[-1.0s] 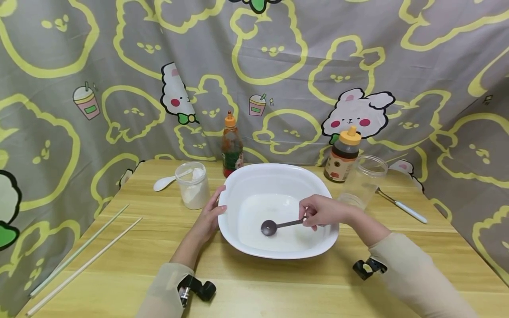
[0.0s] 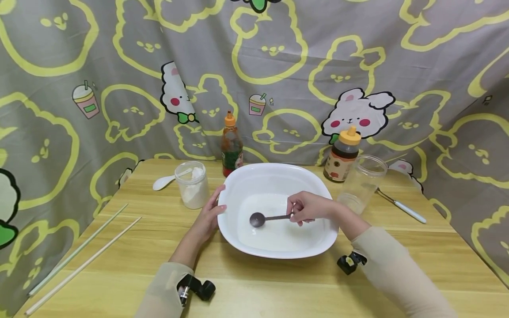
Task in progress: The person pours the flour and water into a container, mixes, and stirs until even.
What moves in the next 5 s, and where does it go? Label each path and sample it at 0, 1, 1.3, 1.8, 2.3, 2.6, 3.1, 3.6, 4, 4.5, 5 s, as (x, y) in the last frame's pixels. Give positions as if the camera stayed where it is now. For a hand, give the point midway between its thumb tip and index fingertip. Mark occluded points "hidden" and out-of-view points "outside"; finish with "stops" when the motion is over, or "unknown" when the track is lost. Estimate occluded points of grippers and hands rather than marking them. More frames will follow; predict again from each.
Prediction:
dark brown spoon: (270, 218) (270, 206) (267, 224) (290, 209) (265, 216) (275, 230) (291, 206) (269, 217) (290, 210) (270, 208) (279, 231)
right hand: (292, 219) (288, 209) (289, 222) (307, 210) (284, 217) (297, 226) (306, 207) (288, 217) (307, 211) (287, 212) (301, 229)

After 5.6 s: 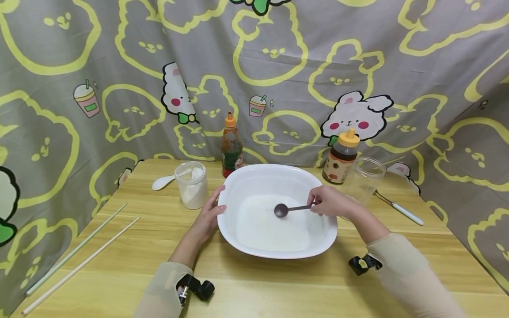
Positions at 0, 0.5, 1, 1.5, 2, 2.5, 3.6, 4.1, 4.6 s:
dark brown spoon: (293, 208) (265, 220) (289, 230) (287, 204) (267, 221) (298, 229) (262, 226) (297, 235) (289, 203)
right hand: (311, 210) (285, 221) (311, 227) (303, 207) (289, 222) (318, 222) (283, 226) (318, 227) (304, 207)

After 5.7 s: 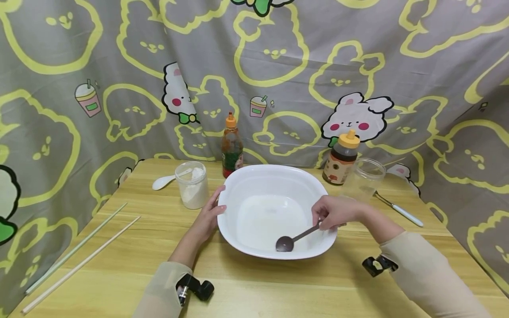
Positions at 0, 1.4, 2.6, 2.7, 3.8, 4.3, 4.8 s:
dark brown spoon: (298, 237) (294, 232) (274, 232) (284, 233) (260, 211) (270, 239) (307, 225)
right hand: (320, 229) (315, 228) (298, 229) (306, 229) (275, 215) (292, 235) (327, 217)

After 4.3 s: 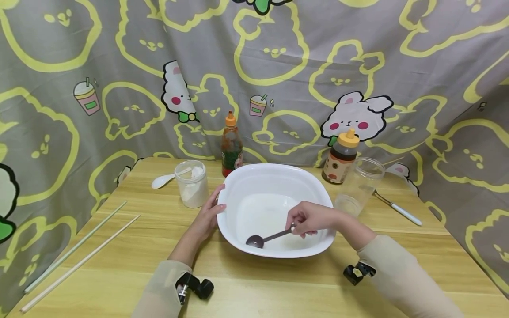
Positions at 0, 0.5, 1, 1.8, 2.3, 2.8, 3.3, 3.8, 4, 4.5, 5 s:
dark brown spoon: (270, 238) (307, 224) (287, 200) (298, 227) (296, 201) (264, 218) (301, 234) (299, 205) (284, 202) (278, 224) (307, 208)
right hand: (292, 233) (327, 216) (302, 203) (320, 223) (309, 205) (283, 220) (321, 227) (314, 205) (299, 205) (300, 222) (323, 207)

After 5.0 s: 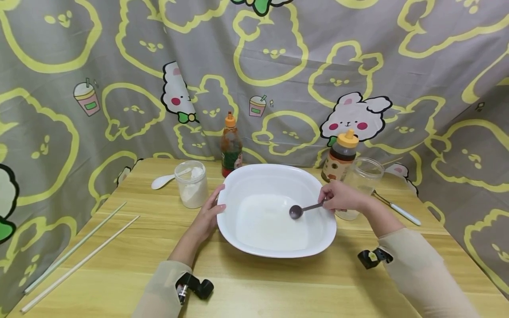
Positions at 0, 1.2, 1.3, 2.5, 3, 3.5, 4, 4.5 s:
dark brown spoon: (307, 208) (296, 219) (298, 214) (296, 233) (299, 206) (268, 213) (293, 216) (279, 212)
right hand: (323, 207) (314, 218) (316, 214) (316, 227) (316, 208) (287, 216) (311, 216) (297, 215)

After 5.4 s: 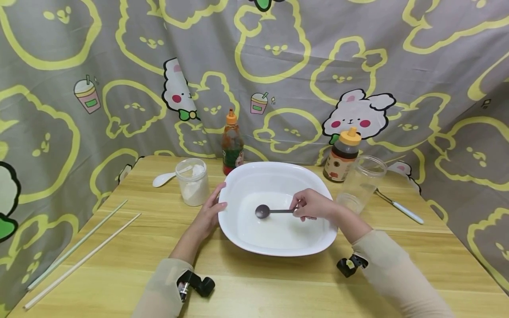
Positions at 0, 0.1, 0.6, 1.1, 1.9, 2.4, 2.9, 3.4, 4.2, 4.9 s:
dark brown spoon: (276, 211) (276, 216) (293, 206) (276, 217) (275, 209) (293, 216) (279, 205) (290, 219) (276, 218) (297, 198)
right hand: (295, 215) (296, 218) (309, 208) (297, 218) (294, 213) (313, 215) (297, 209) (310, 218) (297, 219) (310, 203)

